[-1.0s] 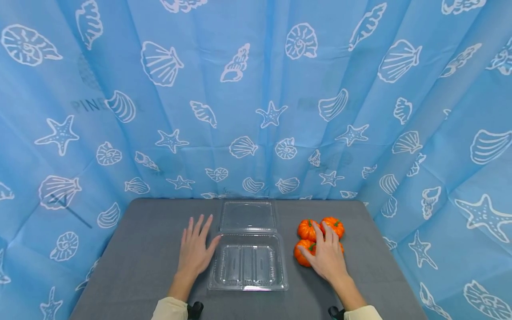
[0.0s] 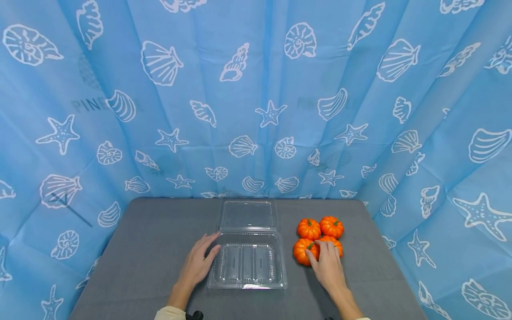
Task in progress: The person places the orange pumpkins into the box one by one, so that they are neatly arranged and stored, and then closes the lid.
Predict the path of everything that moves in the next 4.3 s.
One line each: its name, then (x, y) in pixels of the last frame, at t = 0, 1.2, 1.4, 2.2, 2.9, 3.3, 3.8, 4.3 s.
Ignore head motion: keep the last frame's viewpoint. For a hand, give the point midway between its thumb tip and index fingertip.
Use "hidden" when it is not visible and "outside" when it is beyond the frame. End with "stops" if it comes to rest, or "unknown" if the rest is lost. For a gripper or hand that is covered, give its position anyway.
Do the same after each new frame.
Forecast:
small orange pumpkin: (306, 252) (302, 253) (303, 250) (300, 239) (280, 237) (268, 240) (252, 249) (237, 258)
right hand: (316, 247) (309, 248) (309, 244) (302, 231) (282, 235) (270, 241) (256, 250) (243, 258)

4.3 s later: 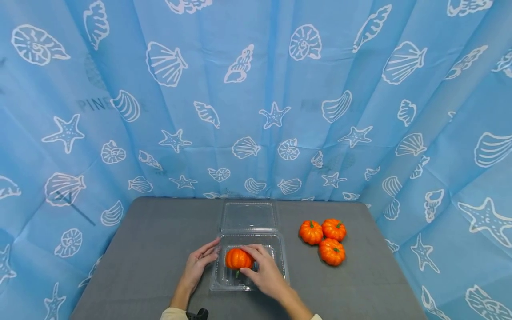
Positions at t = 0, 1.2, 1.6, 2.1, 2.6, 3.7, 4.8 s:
small orange pumpkin: (239, 260) (233, 267) stops
right hand: (245, 259) (236, 264) (243, 257) (255, 249) (269, 243) (305, 236) (339, 241)

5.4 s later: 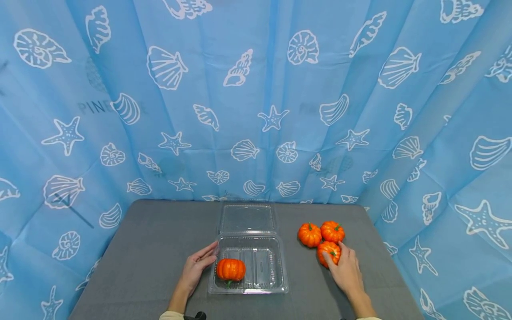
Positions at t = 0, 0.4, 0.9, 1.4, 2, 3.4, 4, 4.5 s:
small orange pumpkin: (329, 254) (328, 255) (329, 250) (322, 240) (309, 236) (277, 249) (267, 256) (263, 264)
right hand: (338, 247) (336, 248) (338, 242) (330, 233) (315, 230) (279, 247) (270, 258) (267, 267)

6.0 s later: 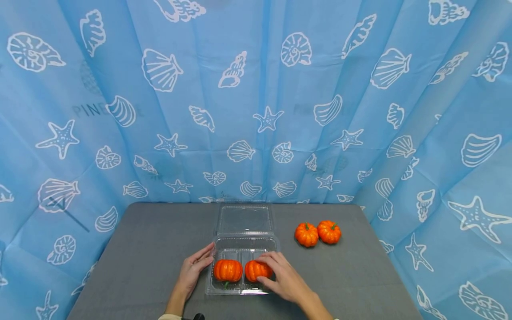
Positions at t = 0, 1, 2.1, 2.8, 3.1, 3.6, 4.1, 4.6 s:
right hand: (261, 270) (268, 249) (294, 235) (306, 233) (309, 229) (311, 230) (309, 231) (305, 225)

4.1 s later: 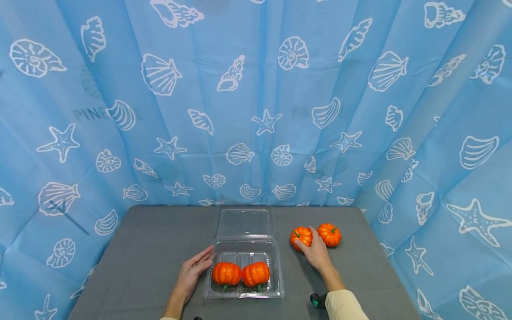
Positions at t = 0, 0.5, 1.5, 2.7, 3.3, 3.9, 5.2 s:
small orange pumpkin: (302, 239) (301, 238) (288, 230) (261, 243) (258, 248) (257, 251) (252, 255)
right hand: (308, 234) (305, 228) (291, 226) (265, 244) (261, 250) (260, 250) (265, 245)

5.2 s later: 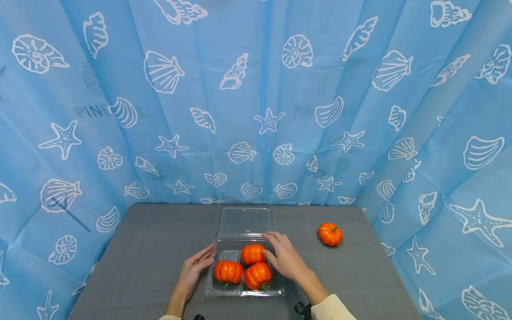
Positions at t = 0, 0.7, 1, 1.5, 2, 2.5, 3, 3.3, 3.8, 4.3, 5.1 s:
small orange pumpkin: (330, 235) (330, 235) (330, 235) (330, 235) (330, 235) (327, 233) (327, 234) (327, 234) (325, 234) (322, 235) (306, 231)
right hand: (267, 244) (279, 236) (285, 234) (305, 226) (319, 225) (334, 227) (339, 231) (338, 231) (335, 232) (330, 233) (311, 227)

